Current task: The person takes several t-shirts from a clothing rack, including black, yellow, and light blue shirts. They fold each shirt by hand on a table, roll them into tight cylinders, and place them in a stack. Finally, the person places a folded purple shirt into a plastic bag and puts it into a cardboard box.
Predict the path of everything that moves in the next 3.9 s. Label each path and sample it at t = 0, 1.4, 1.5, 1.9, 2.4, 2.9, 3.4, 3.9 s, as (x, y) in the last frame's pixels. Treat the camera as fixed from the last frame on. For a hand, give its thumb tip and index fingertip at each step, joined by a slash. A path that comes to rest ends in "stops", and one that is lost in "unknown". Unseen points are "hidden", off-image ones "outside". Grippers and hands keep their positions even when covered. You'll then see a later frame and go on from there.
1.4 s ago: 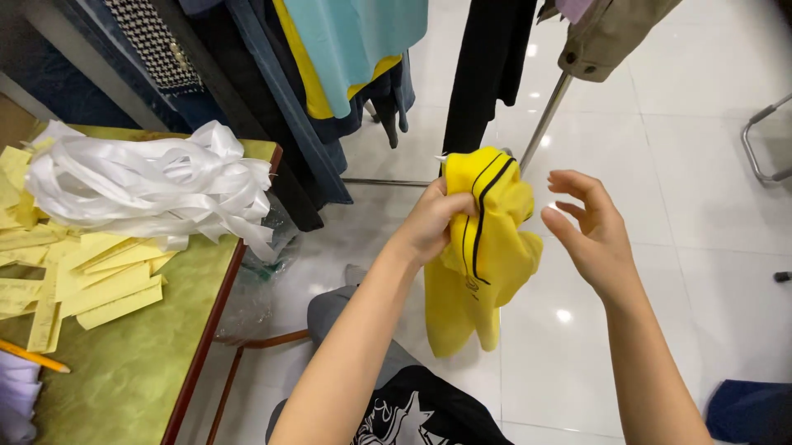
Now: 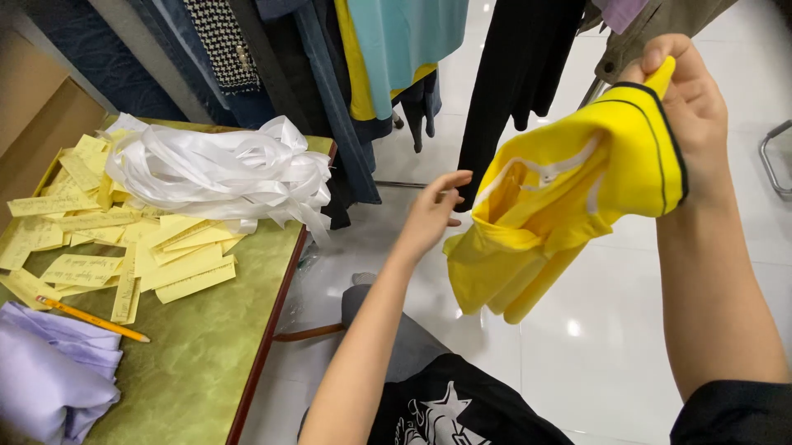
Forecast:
yellow polo shirt with black trim: (551, 198) (556, 245) (550, 236) (530, 243) (542, 211) (578, 208) (581, 188) (573, 174)
left hand: (457, 190)/(471, 172) (468, 154)/(452, 169) (473, 142)/(452, 161) (576, 131)/(572, 127) (555, 147)/(576, 126) (485, 173)/(516, 164) (514, 189)/(499, 194) (482, 223)/(486, 224)
right hand: (660, 82)/(652, 71) (675, 183)/(667, 204) (665, 156)/(648, 170) (587, 138)/(577, 150) (598, 151)/(610, 92) (616, 129)/(604, 103) (631, 122)/(620, 87) (644, 112)/(638, 72)

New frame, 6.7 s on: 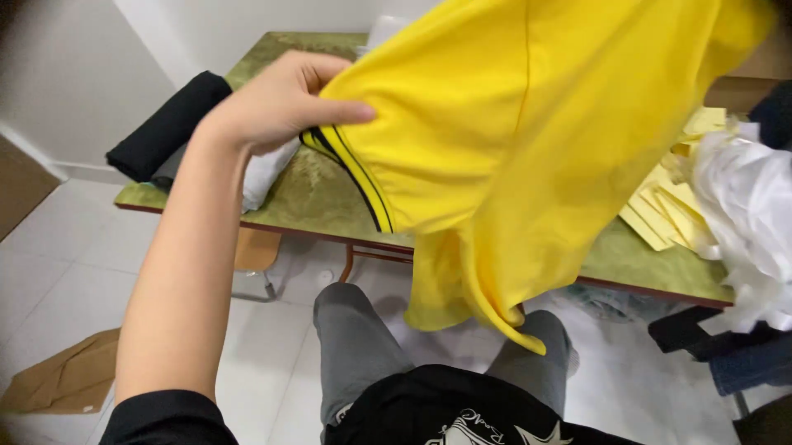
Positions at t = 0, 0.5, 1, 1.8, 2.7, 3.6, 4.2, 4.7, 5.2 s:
yellow polo shirt with black trim: (532, 148) (419, 150) (407, 142) (412, 181) (421, 189) (417, 195) (415, 192) (416, 203) (423, 192)
left hand: (374, 119)/(388, 106) (213, 103)/(212, 92) (274, 71)/(294, 75) (349, 101)/(354, 84) (393, 112)/(398, 103) (392, 117)/(400, 105) (379, 133)/(384, 119) (392, 128)/(393, 109) (388, 114)/(387, 99)

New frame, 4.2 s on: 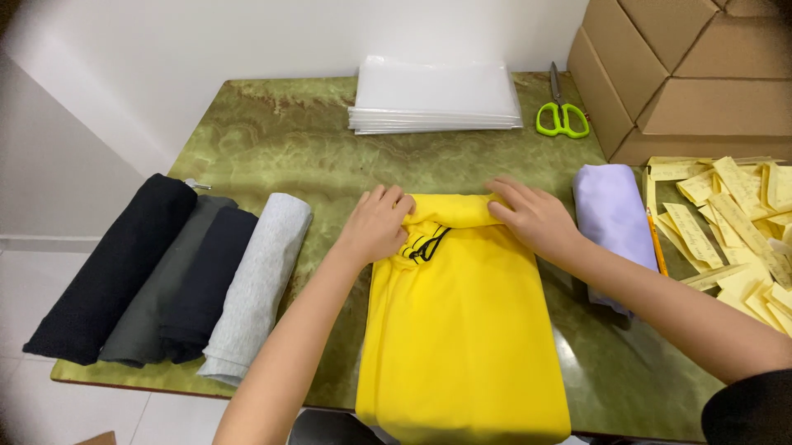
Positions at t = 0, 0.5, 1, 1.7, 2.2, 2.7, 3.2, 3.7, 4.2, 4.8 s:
yellow polo shirt with black trim: (460, 309) (460, 317) (464, 297) (468, 312) (464, 333) (459, 324) (470, 321) (461, 289) (459, 294) (461, 282)
left hand: (400, 229)/(406, 213) (416, 223)/(411, 193) (404, 196)/(403, 181) (396, 233)/(396, 230) (413, 260)/(414, 214) (424, 264)/(414, 234) (424, 256)/(419, 218) (420, 250)/(416, 216) (426, 264)/(413, 220) (437, 288)/(411, 243)
right hand: (492, 217)/(495, 208) (491, 217)/(496, 188) (493, 210)/(492, 182) (490, 229)/(487, 181) (477, 267)/(470, 222) (481, 250)/(482, 207) (495, 246)/(494, 218) (482, 219)/(477, 200) (486, 246)/(488, 208) (489, 274)/(490, 238)

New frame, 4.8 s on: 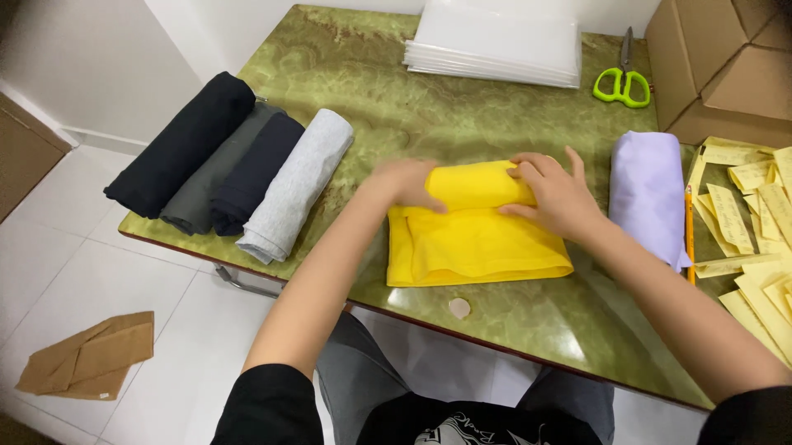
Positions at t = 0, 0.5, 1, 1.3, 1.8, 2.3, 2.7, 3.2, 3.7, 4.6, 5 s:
yellow polo shirt with black trim: (478, 220) (472, 226) (469, 204) (469, 205) (453, 203) (283, 121) (244, 139) stops
left hand: (453, 211)/(438, 172) (458, 217)/(436, 192) (435, 228)/(431, 198) (413, 224)/(413, 207) (380, 276)/(357, 213) (191, 195)/(140, 161) (198, 194)/(145, 164) (354, 171)/(328, 130) (428, 201)/(417, 176) (430, 197)/(416, 170) (434, 180)/(421, 157)
right hand: (505, 210)/(514, 177) (494, 230)/(504, 182) (514, 200)/(517, 192) (514, 210)/(516, 192) (483, 193)/(490, 167) (269, 77)/(280, 61) (225, 106)/(241, 85) (401, 153)/(407, 135) (483, 191)/(488, 170) (477, 202)/(483, 178) (482, 210)/(488, 186)

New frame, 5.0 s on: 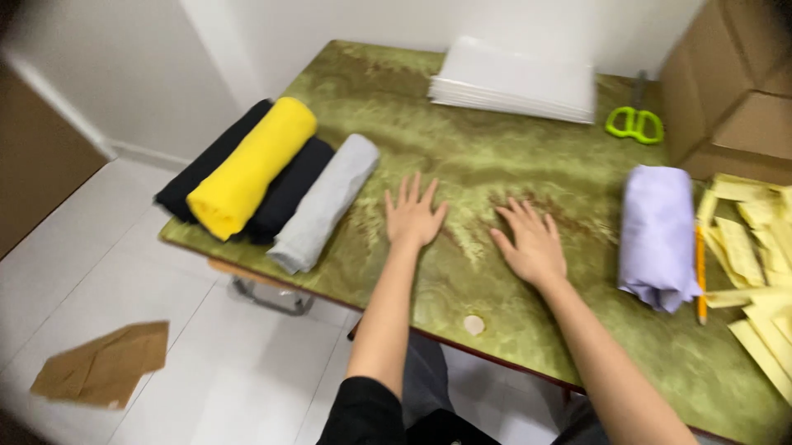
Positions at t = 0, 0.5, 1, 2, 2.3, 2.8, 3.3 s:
left hand: (448, 202)/(436, 181) (517, 229)/(517, 208) (517, 228)/(515, 208) unknown
right hand: (492, 231)/(498, 210) (520, 240)/(527, 217) (518, 259)/(531, 229) unknown

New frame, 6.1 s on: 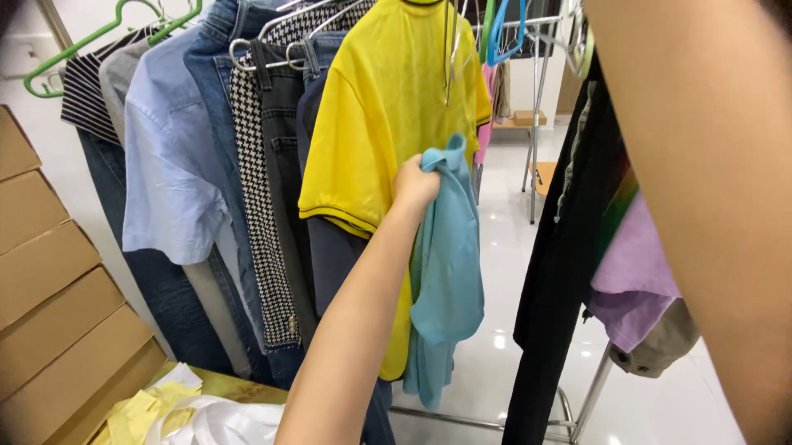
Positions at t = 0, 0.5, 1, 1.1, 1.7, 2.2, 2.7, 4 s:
light blue polo shirt: (445, 266) (462, 287) (470, 286) (469, 277) (483, 331) outside outside outside
silver wire hanger: (452, 56) (463, 35) (478, 8) (482, 8) (482, 8) hidden hidden hidden
left hand: (438, 172)/(435, 168) (454, 153)/(450, 147) (467, 120)/(444, 137) (473, 122)/(472, 121) (489, 151)/(487, 115) (456, 305)/(439, 291) (478, 369)/(477, 336) outside

